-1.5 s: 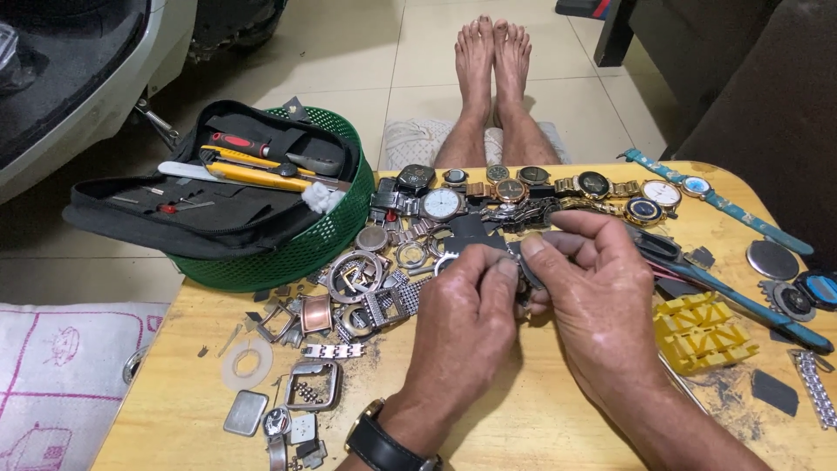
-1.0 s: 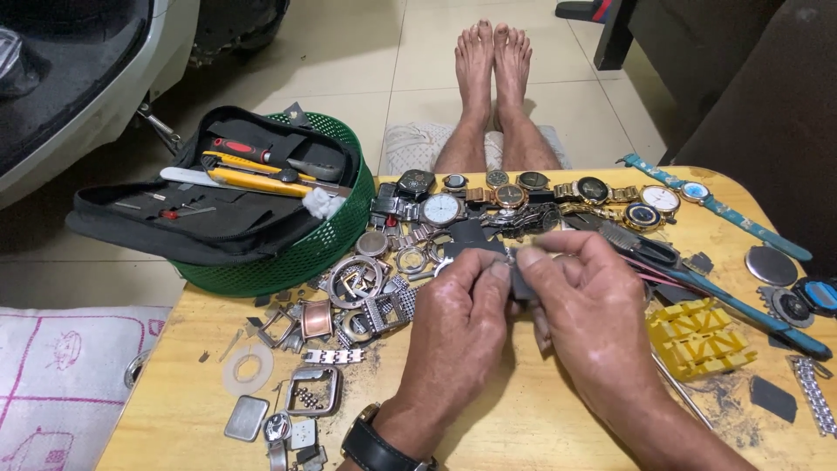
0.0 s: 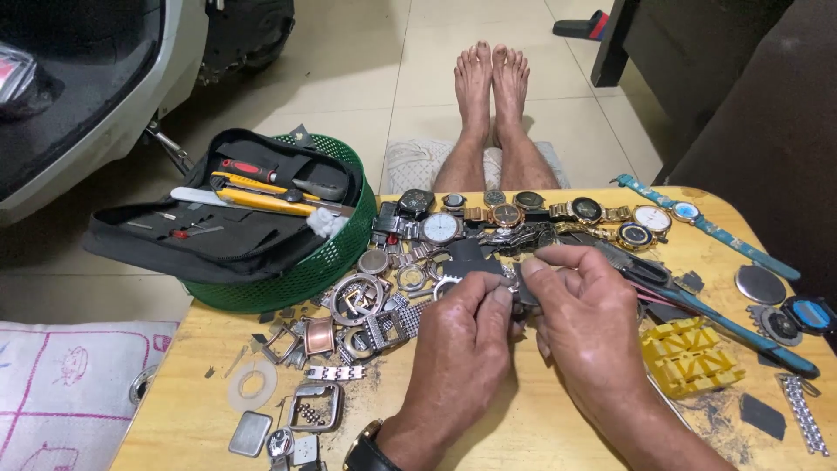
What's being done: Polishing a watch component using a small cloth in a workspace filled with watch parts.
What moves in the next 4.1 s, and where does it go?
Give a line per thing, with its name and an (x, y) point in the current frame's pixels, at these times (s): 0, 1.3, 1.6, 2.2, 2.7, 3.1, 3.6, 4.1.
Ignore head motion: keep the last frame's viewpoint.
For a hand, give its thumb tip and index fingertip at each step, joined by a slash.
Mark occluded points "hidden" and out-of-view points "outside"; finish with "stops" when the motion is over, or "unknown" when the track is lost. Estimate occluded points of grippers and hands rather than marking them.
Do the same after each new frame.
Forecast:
small dark grey polishing sheet: (526, 288) (528, 291) (522, 302) (517, 301) (522, 302) (518, 304) stops
left hand: (507, 299)/(526, 306) (507, 303)/(522, 315) (502, 301)/(518, 308) (500, 297)/(518, 308) (503, 304)/(520, 312) (501, 303)/(515, 308) (497, 297)/(515, 304) (491, 291)/(511, 305)
right hand: (531, 272)/(535, 258) (533, 275)/(542, 257) (528, 281)/(534, 270) (524, 278)/(529, 271) (528, 280)/(534, 275) (524, 284)/(529, 276) (522, 286)/(526, 276) (517, 284)/(519, 277)

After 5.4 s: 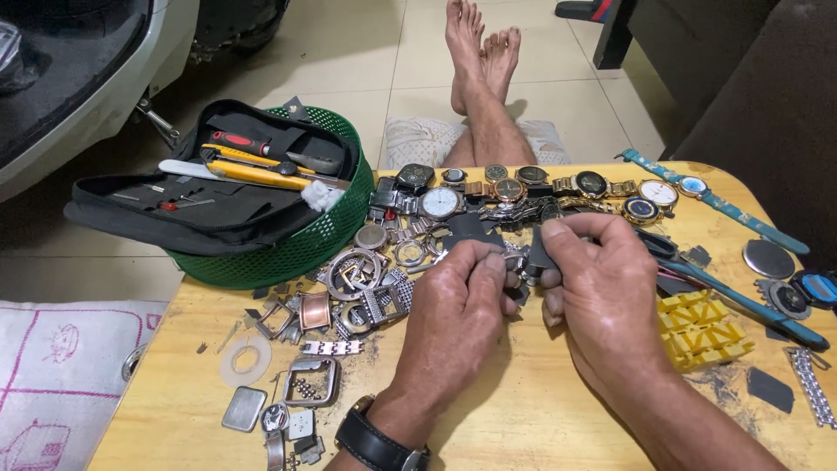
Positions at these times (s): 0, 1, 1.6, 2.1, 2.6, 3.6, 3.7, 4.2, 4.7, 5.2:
small dark grey polishing sheet: (540, 249) (521, 272) (518, 272) (519, 253) (530, 251) (522, 261) (521, 262) (525, 249) (516, 262) (530, 258)
round silver watch case ring: (515, 271) (510, 266) (499, 258) (508, 264) (509, 260) (511, 269) (509, 268) (520, 269) (512, 273) (526, 269)
left hand: (500, 264)/(520, 273) (500, 267)/(516, 283) (487, 250)/(509, 256) (503, 255)/(515, 243) (501, 258)/(504, 246) (506, 274)/(523, 275) (507, 270)/(523, 273) (511, 275)/(528, 280) (511, 270)/(533, 268) (525, 290)/(545, 274)
right hand: (550, 233)/(557, 225) (526, 255)/(527, 240) (530, 258)/(534, 230) (534, 238)/(526, 264) (537, 234)/(530, 264) (531, 251)/(529, 232) (527, 251)/(529, 232) (534, 240)/(531, 226) (525, 251)/(528, 229) (539, 248)/(541, 224)

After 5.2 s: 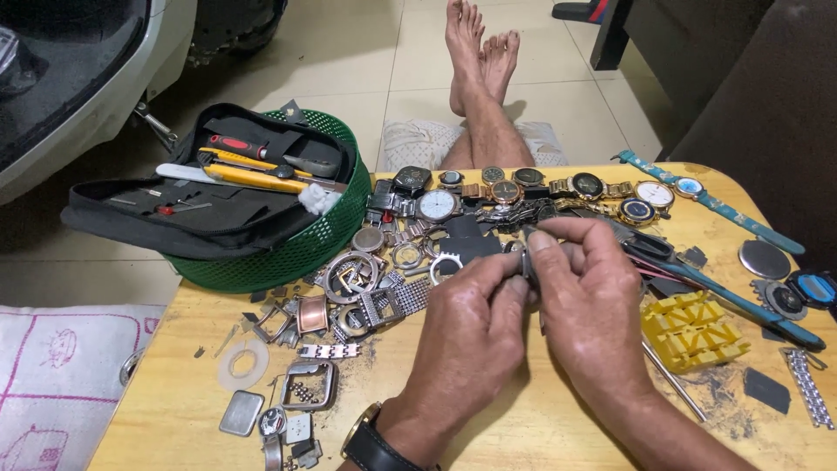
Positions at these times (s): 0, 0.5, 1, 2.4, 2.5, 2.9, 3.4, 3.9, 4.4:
small dark grey polishing sheet: (528, 259) (530, 258) (519, 261) (514, 269) (518, 263) (519, 263) (534, 249) (538, 247) (529, 248)
round silver watch case ring: (524, 271) (525, 267) (522, 282) (505, 266) (506, 268) (509, 267) (513, 269) (509, 268) (506, 268)
left hand: (524, 292)/(544, 276) (529, 292)/(537, 276) (518, 287)/(531, 307) (504, 267)/(519, 256) (503, 271)/(521, 259) (504, 273)/(522, 262) (506, 270)/(526, 263) (502, 271)/(521, 263) (504, 272)/(522, 255)
right hand: (537, 249)/(539, 226) (540, 248)/(536, 235) (533, 244)/(536, 234) (523, 251)/(516, 248) (532, 239)/(526, 259) (534, 245)/(528, 239) (531, 247)/(530, 231) (523, 253)/(527, 242) (517, 255)/(523, 243)

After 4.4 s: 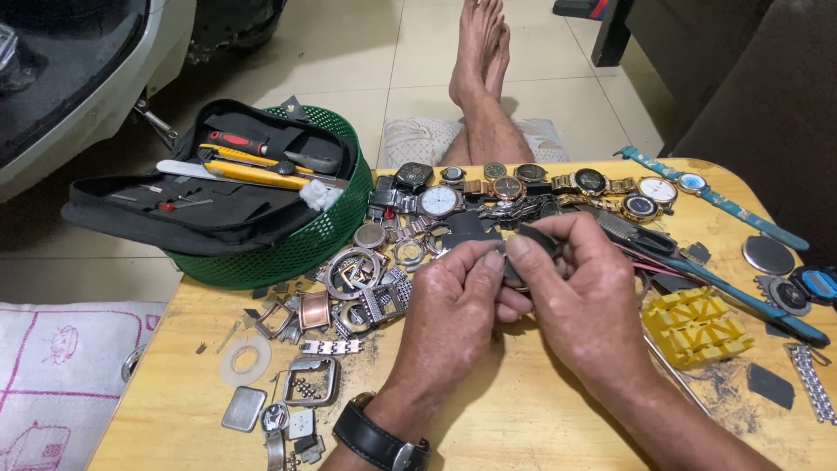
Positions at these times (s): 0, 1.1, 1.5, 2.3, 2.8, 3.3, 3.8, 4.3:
small dark grey polishing sheet: (530, 245) (527, 244) (530, 251) (529, 253) (526, 250) (519, 258) (526, 256) (536, 258)
right hand: (517, 251)/(523, 239) (521, 250)/(521, 242) (531, 252)/(528, 225) (532, 252)/(537, 215) (536, 247)/(538, 230) (533, 244)/(536, 228) (539, 241)/(548, 231) (550, 242)/(557, 231)

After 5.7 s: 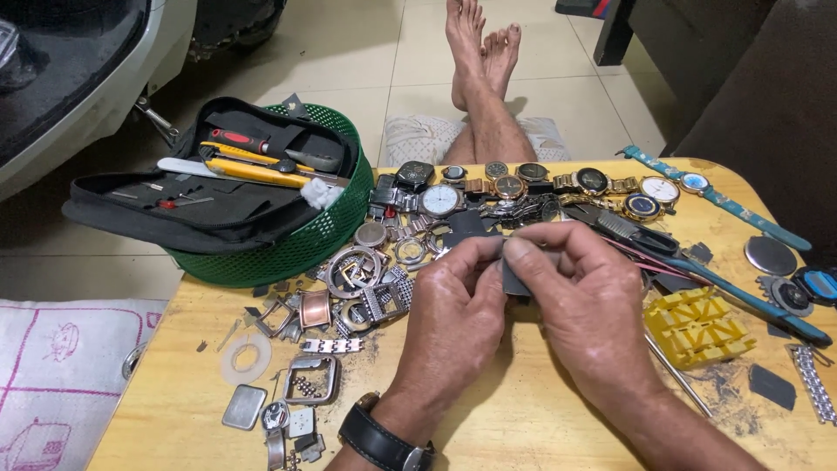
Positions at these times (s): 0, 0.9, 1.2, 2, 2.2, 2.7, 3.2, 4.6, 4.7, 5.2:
small dark grey polishing sheet: (514, 273) (525, 271) (524, 277) (528, 272) (527, 259) (530, 283) (527, 276) (532, 266) stops
round silver watch case ring: (504, 263) (510, 255) (495, 246) (505, 258) (514, 260) (509, 272) (514, 276) (523, 271) stops
left hand: (506, 274)/(524, 252) (520, 272)/(523, 235) (487, 252)/(481, 226) (495, 257)/(495, 240) (503, 257)/(504, 247) (493, 262)/(498, 229) (495, 261)/(484, 228) (518, 277)/(522, 266) (525, 291)/(527, 254) (521, 276)/(522, 267)
right hand: (516, 258)/(514, 241) (529, 252)/(537, 228) (521, 254)/(529, 228) (522, 252)/(530, 227) (531, 236)/(539, 217) (523, 253)/(526, 232) (522, 252)/(507, 239) (537, 233)/(545, 230) (542, 230)/(548, 216) (539, 237)/(540, 223)

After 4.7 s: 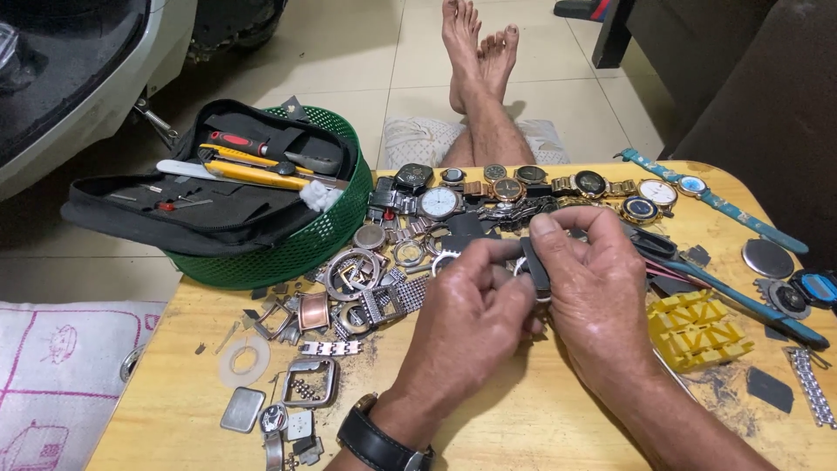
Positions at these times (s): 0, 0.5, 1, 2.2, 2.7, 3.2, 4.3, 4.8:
small dark grey polishing sheet: (535, 264) (536, 268) (529, 271) (511, 284) (524, 276) (536, 268) (531, 278) (524, 289)
round silver watch case ring: (530, 279) (525, 278) (521, 282) (505, 254) (508, 263) (530, 280) (513, 267) (511, 266)
left hand: (525, 293)/(527, 255) (521, 277)/(522, 269) (519, 270)/(527, 260) (488, 260)/(495, 225) (493, 260)/(502, 240) (512, 274)/(530, 258) (503, 259)/(503, 262) (506, 262)/(504, 262)
right hand: (542, 232)/(548, 217) (539, 239)/(540, 225) (533, 243)/(529, 237) (516, 270)/(525, 225) (530, 252)/(538, 223) (541, 245)/(544, 218) (531, 253)/(541, 227) (526, 257)/(540, 223)

